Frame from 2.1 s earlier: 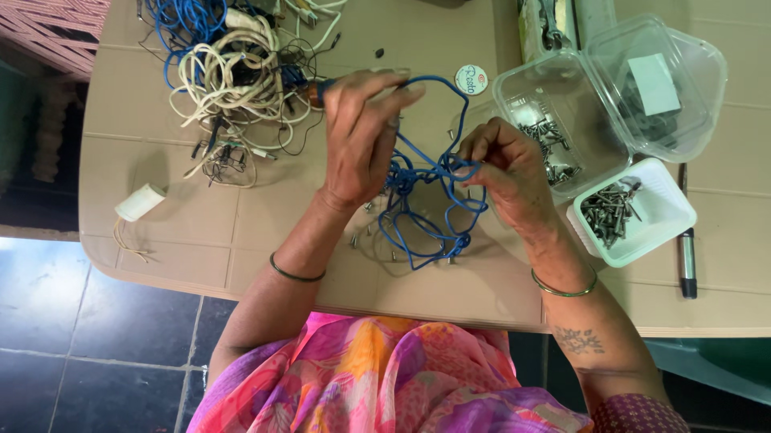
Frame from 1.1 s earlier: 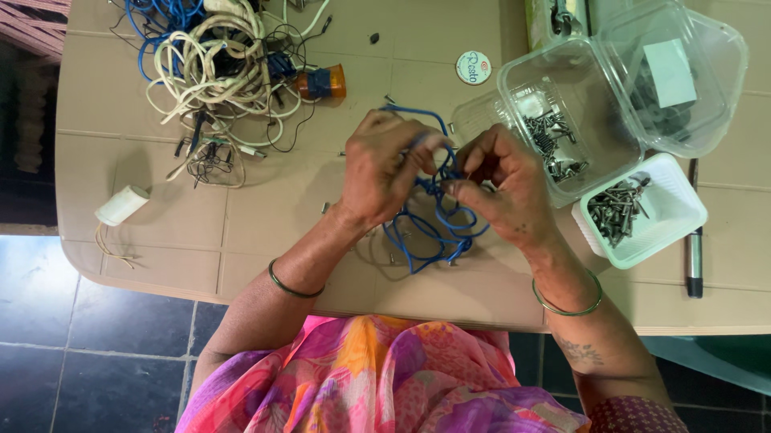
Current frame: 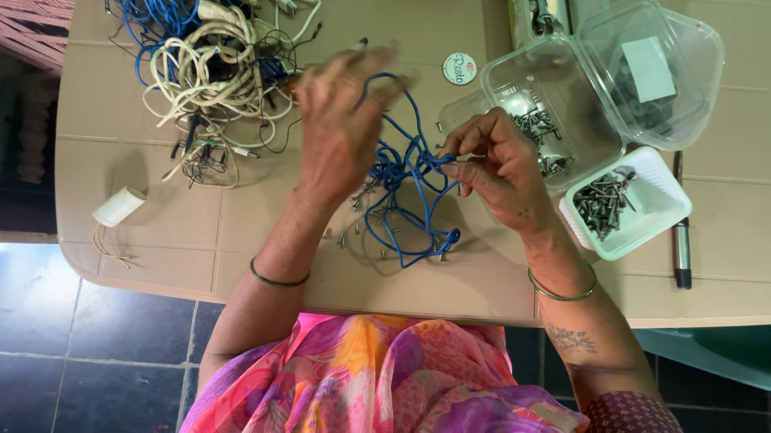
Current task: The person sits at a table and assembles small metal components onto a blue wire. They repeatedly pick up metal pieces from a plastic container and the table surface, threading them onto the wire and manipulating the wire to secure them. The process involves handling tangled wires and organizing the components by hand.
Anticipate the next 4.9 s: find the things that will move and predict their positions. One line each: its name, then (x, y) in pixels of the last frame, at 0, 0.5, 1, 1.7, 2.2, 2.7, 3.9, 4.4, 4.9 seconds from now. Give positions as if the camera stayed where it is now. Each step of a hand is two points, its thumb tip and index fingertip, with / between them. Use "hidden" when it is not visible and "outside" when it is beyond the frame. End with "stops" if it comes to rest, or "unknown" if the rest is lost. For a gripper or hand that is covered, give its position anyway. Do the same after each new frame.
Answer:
tangled blue wire: (414, 180) (417, 198) (411, 209) (425, 160) (420, 152) (430, 151) (464, 200) (457, 211) (462, 205)
left hand: (379, 108)/(407, 79) (407, 155)/(428, 133) (420, 176)/(425, 175) (323, 65)/(331, 72) (145, 67)/(164, 67) (160, 39)/(135, 16) (421, 273)/(458, 267) (440, 178)/(447, 126) (439, 170)/(439, 136)
right hand: (450, 167)/(472, 151) (456, 151)/(477, 143) (451, 157)/(476, 146) (485, 134)/(510, 132) (482, 137)/(499, 132) (503, 116)/(515, 114) (512, 111)/(518, 97) (472, 134)/(482, 127) (472, 138)/(473, 124)

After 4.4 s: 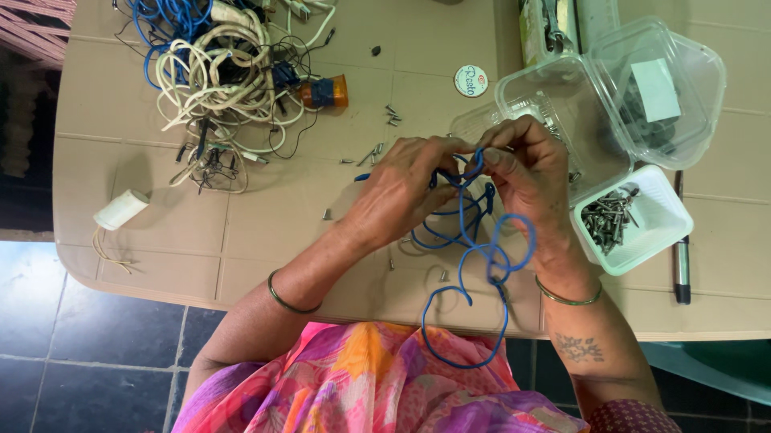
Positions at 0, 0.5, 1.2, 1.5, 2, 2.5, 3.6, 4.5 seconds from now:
tangled blue wire: (472, 229) (478, 223) (470, 220) (463, 218) (457, 215) (453, 215) (436, 196) (440, 182)
left hand: (455, 194)/(467, 144) (455, 187)/(458, 154) (440, 185)/(464, 135) (434, 169)/(459, 143) (431, 165)/(441, 144) (438, 179)/(454, 157) (423, 128)/(415, 133) (308, 69)/(328, 76)
right hand: (490, 152)/(499, 145) (489, 157)/(491, 143) (472, 167)/(471, 149) (468, 175)/(464, 170) (469, 170)/(467, 164) (471, 166)/(468, 177) (479, 156)/(463, 173) (478, 154)/(473, 151)

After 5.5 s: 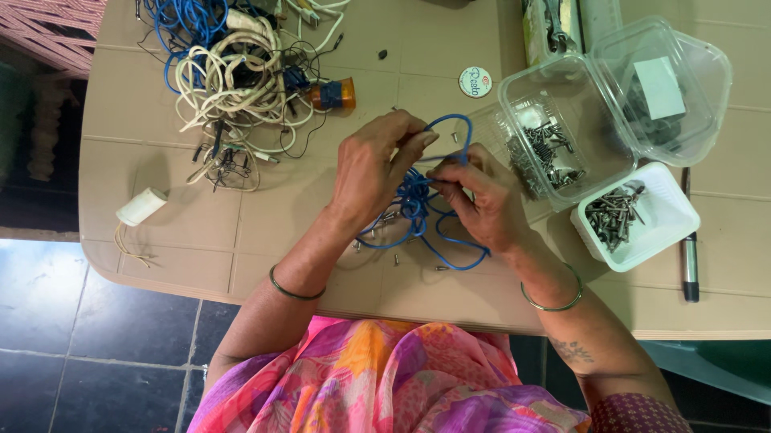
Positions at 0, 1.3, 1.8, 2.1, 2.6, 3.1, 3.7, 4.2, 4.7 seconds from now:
tangled blue wire: (426, 198) (455, 204) (466, 193) (477, 154) (470, 150) (464, 155) (463, 151) (473, 144) (467, 157)
left hand: (427, 140)/(421, 135) (447, 176)/(454, 163) (455, 172)/(451, 161) (329, 93)/(347, 109) (273, 81)/(269, 103) (367, 95)/(357, 76) (414, 123)/(412, 120) (197, 83)/(216, 81) (203, 74)/(222, 69)
right hand: (440, 183)/(437, 175) (468, 152)/(475, 149) (501, 135)/(512, 130) (570, 101)/(585, 98) (582, 108)/(597, 104) (532, 125)/(537, 116) (538, 120)/(546, 111) (583, 99)/(594, 97) (586, 98)/(592, 93)

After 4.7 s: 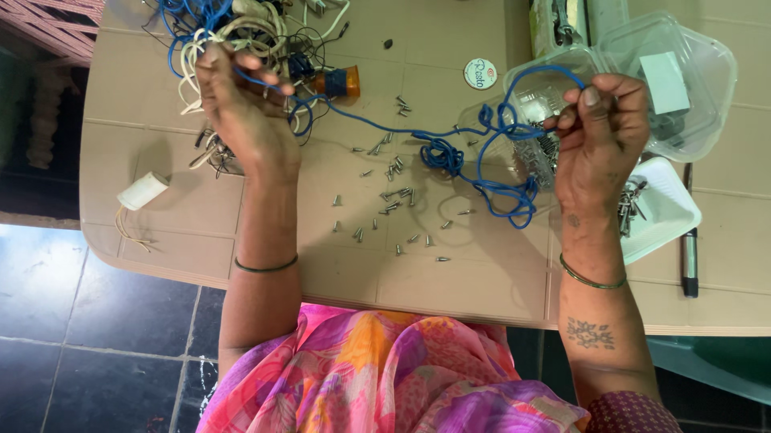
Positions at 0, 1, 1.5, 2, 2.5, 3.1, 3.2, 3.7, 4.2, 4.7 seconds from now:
tangled blue wire: (472, 147) (456, 161) (450, 162) (455, 166) (452, 165) (445, 158) (448, 162) (439, 180) (445, 169) (439, 164)
left hand: (210, 57)/(228, 54) (191, 78)/(248, 77) (154, 94)/(211, 79) (362, 106)/(346, 96) (363, 104)/(343, 119) (341, 84)/(271, 28) (341, 92)/(287, 43) (431, 159)/(441, 135) (426, 127)/(429, 133) (405, 108)/(414, 117)
right hand: (593, 90)/(599, 85) (517, 161)/(506, 148) (467, 174)/(476, 144) (479, 158)/(485, 156) (481, 149)/(487, 149) (476, 145)/(480, 145) (472, 148)/(477, 146) (452, 167)/(455, 161) (475, 156)/(483, 156) (457, 167)/(472, 173)

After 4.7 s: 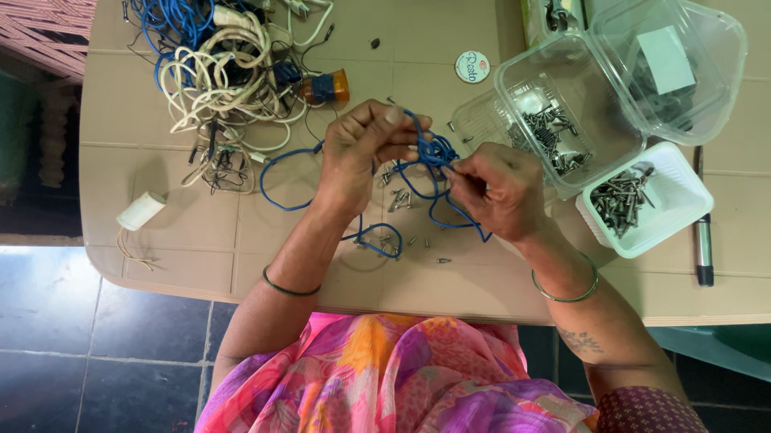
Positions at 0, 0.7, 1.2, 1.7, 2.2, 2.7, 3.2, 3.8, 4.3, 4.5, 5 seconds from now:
tangled blue wire: (431, 166) (432, 173) (429, 171) (432, 177) (437, 176) (451, 188) (445, 178) (448, 182) (450, 195) stops
left hand: (393, 112)/(403, 119) (418, 145)/(418, 132) (409, 142)/(414, 129) (424, 146)/(406, 137) (427, 138)/(405, 149) (442, 152)/(438, 192) (437, 145)/(434, 142) (436, 154)/(440, 144) (441, 182)/(463, 151) (450, 171)/(452, 150) (442, 160)/(437, 147)
right hand: (451, 168)/(466, 174) (439, 174)/(444, 174) (448, 161)/(447, 167) (440, 168)/(443, 154) (451, 161)/(454, 152) (470, 146)/(464, 144) (477, 139)/(470, 142) (475, 138)/(471, 149) (483, 137)/(475, 152) (478, 140)/(470, 157) (462, 151)/(455, 140)

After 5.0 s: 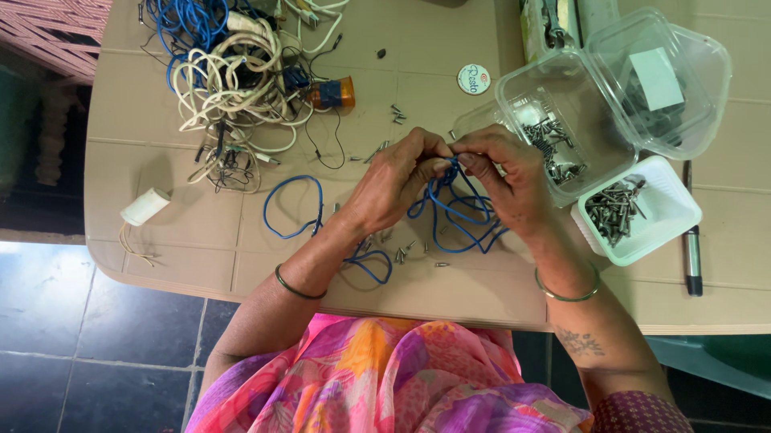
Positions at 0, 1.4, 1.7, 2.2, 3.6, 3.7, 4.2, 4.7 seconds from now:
tangled blue wire: (448, 200) (439, 219) (439, 218) (446, 219) (465, 187) (465, 189) (465, 182) (461, 192)
left hand: (443, 165)/(438, 153) (442, 186)/(435, 167) (440, 178)/(435, 160) (445, 185)/(444, 166) (453, 169)/(463, 152) (456, 171)/(466, 154) (456, 167)/(467, 149) (454, 173)/(466, 158)
right hand: (462, 157)/(456, 146) (464, 149)/(457, 161) (466, 154)/(458, 155) (472, 149)/(468, 158) (512, 141)/(512, 146) (482, 167)/(492, 147) (585, 117)/(571, 138) (488, 153)/(488, 133)

